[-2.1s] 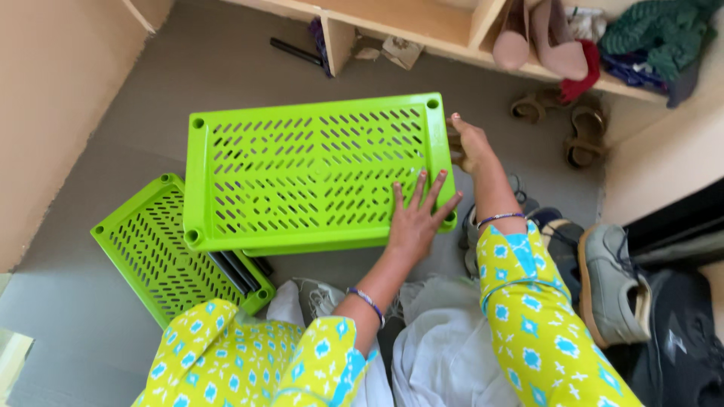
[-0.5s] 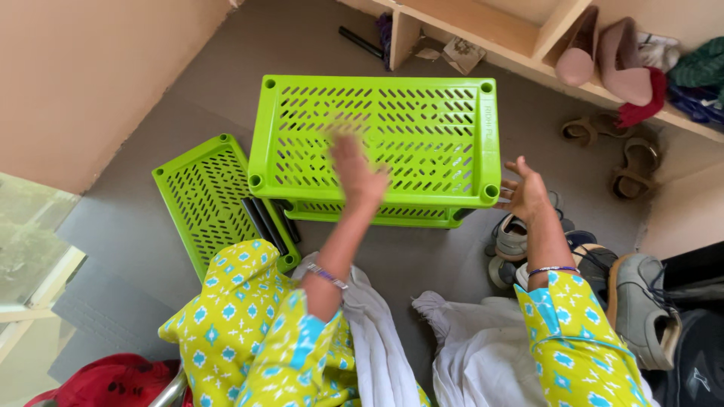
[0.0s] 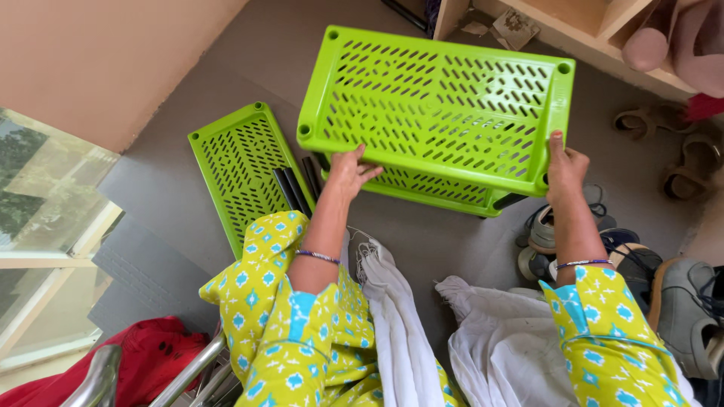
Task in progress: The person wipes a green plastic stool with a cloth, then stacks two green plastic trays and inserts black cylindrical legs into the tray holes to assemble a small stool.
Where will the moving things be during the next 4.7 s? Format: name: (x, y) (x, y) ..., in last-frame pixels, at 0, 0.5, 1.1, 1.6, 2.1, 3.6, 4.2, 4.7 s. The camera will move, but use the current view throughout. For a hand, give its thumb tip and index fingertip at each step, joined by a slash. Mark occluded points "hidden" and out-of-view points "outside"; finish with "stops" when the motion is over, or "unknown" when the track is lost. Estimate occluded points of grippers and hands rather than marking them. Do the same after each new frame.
green plastic tiered rack: (436, 116) (478, 108) (472, 120) (472, 120) (472, 120) (477, 117) (463, 108) (463, 108)
left hand: (362, 144)/(363, 142) (389, 123)/(391, 131) (323, 166)/(317, 165) (371, 222)/(372, 209) (508, 245)/(516, 236) (402, 174)/(403, 155) (346, 154)/(347, 134) (289, 210)/(292, 208)
right hand: (556, 132)/(546, 150) (596, 142)/(611, 151) (400, 193)/(394, 180) (434, 215)/(431, 201) (630, 262)/(624, 232) (511, 197)/(491, 165) (376, 264)/(371, 252) (326, 235)/(326, 220)

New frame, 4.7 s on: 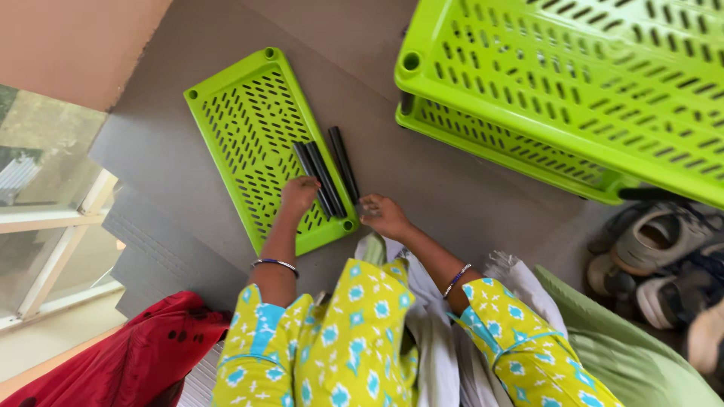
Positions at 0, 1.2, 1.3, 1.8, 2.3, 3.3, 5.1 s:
black cylindrical leg: (311, 177) (380, 133) (376, 129) (379, 146) (398, 12) outside outside
purple patterned cloth: hidden (415, 27) (415, 27) (415, 27) (415, 27) (410, 144) outside
left hand: (315, 186)/(317, 183) (378, 170)/(374, 158) (373, 170)/(371, 157) (370, 175)/(368, 164) (422, 67)/(408, 28) outside (615, 326)/(622, 316)
right hand: (361, 219)/(360, 199) (423, 132)/(425, 109) (420, 126)/(418, 101) (423, 209)/(426, 191) (419, 175)/(423, 151) (421, 160)/(418, 145) outside

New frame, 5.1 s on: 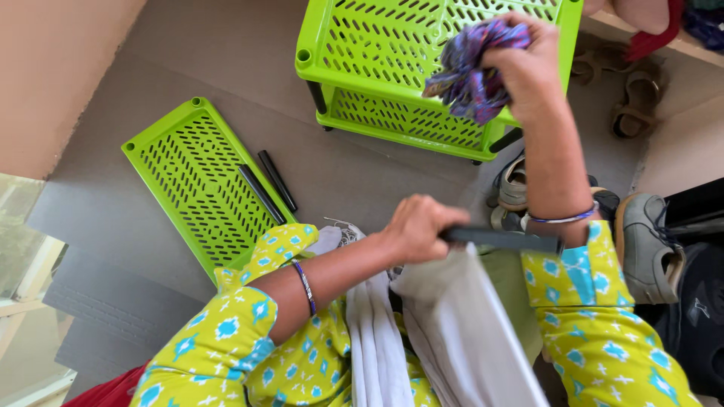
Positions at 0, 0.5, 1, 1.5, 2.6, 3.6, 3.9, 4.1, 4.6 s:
black cylindrical leg: (498, 239) (582, 186) (337, 69) (342, 69) (393, 86) (348, 54) (371, 69) (374, 73) (371, 76)
purple patterned cloth: (475, 70) (440, 44) (405, 18) (337, 73) (418, 30) (343, 79) (363, 61) (372, 50) (369, 46)
left hand: (458, 245)/(461, 237) (506, 216)/(546, 196) (347, 77)/(339, 81) (305, 77)/(349, 67) (395, 120)/(373, 74) (320, 84)/(339, 95) (340, 95)/(359, 103) (345, 90)/(359, 107) (334, 89)/(358, 101)

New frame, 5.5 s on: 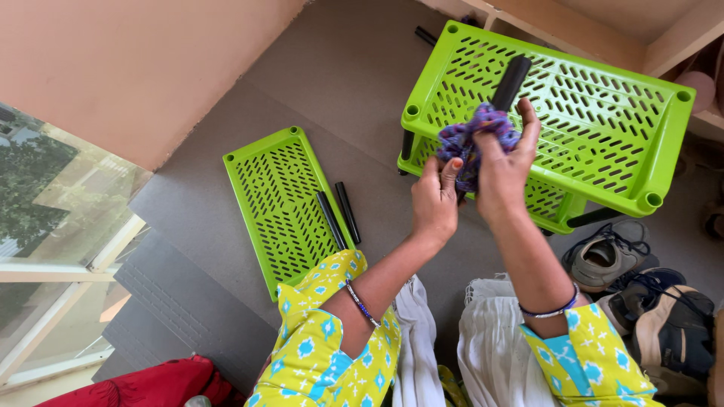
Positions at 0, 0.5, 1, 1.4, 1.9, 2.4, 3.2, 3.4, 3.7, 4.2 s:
black cylindrical leg: (496, 113) (497, 144) (440, 135) (408, 164) (416, 164) (447, 168) (479, 108) (491, 137) (460, 110) (480, 130)
purple patterned cloth: (473, 138) (500, 126) (445, 164) (418, 192) (441, 197) (478, 176) (471, 126) (493, 117) (449, 135) (477, 114)
left hand: (461, 158)/(456, 172) (453, 157)/(467, 179) (424, 122)/(413, 104) (395, 109)/(391, 109) (388, 123)/(394, 111) (440, 137)/(407, 154) (437, 148)/(475, 138) (464, 161)/(478, 162) (432, 144)/(453, 163) (467, 171)/(458, 139)
right hand: (483, 128)/(518, 95) (508, 114)/(505, 117) (453, 181)/(458, 135) (420, 211)/(424, 158) (437, 209)/(442, 142) (480, 196)/(473, 136) (459, 143)/(467, 109) (501, 105)/(506, 78) (449, 144)/(448, 127) (489, 105)/(497, 85)

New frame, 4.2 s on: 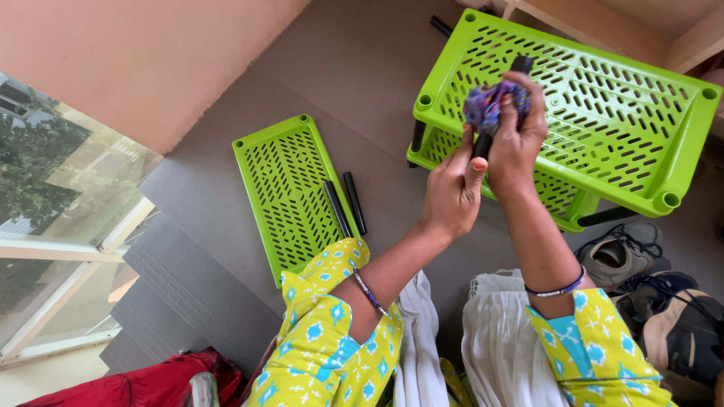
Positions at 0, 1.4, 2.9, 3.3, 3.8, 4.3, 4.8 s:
black cylindrical leg: (496, 122) (492, 110) (488, 121) (482, 107) (502, 122) (506, 148) (477, 130)
purple patterned cloth: (493, 106) (476, 128) (493, 111) (476, 131) (500, 119) (518, 111) (475, 133)
left hand: (481, 163)/(472, 132) (485, 152)/(462, 152) (452, 135)/(467, 143) (452, 135)/(456, 145) (475, 145)/(471, 160) (486, 151)/(495, 173) (455, 140)/(476, 173)
right hand: (505, 98)/(514, 77) (488, 122)/(481, 121) (496, 116)/(518, 82) (471, 138)/(501, 106) (516, 106)/(510, 104) (536, 94)/(527, 97) (475, 128)/(478, 119)

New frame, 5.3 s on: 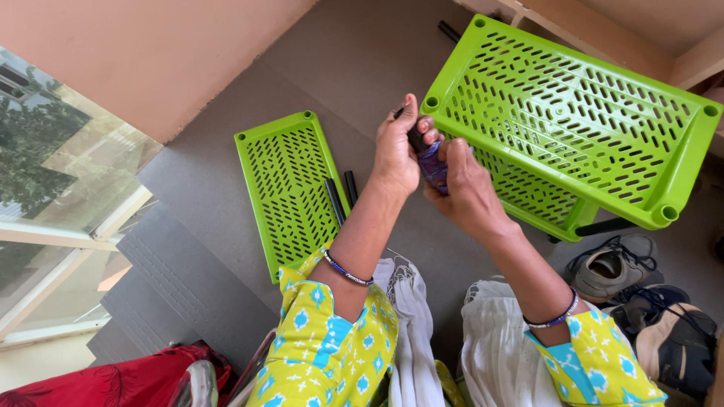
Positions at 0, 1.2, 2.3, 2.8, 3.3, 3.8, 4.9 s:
black cylindrical leg: (421, 145) (413, 160) (441, 136) (475, 157) (471, 146) (446, 127) (461, 142)
purple patterned cloth: (433, 165) (437, 195) (462, 169) (490, 119) (483, 132) (439, 169) (463, 146)
left hand: (406, 94)/(411, 108) (394, 93)/(408, 104) (441, 112)/(451, 117) (463, 136)/(483, 128) (456, 132)/(477, 121) (419, 113)/(449, 101) (429, 113)/(468, 114)
right hand: (428, 187)/(446, 155) (435, 198)/(437, 174) (451, 156)/(463, 151) (483, 133)/(499, 113) (477, 145)/(482, 130) (436, 179)/(444, 161) (459, 153)/(472, 140)

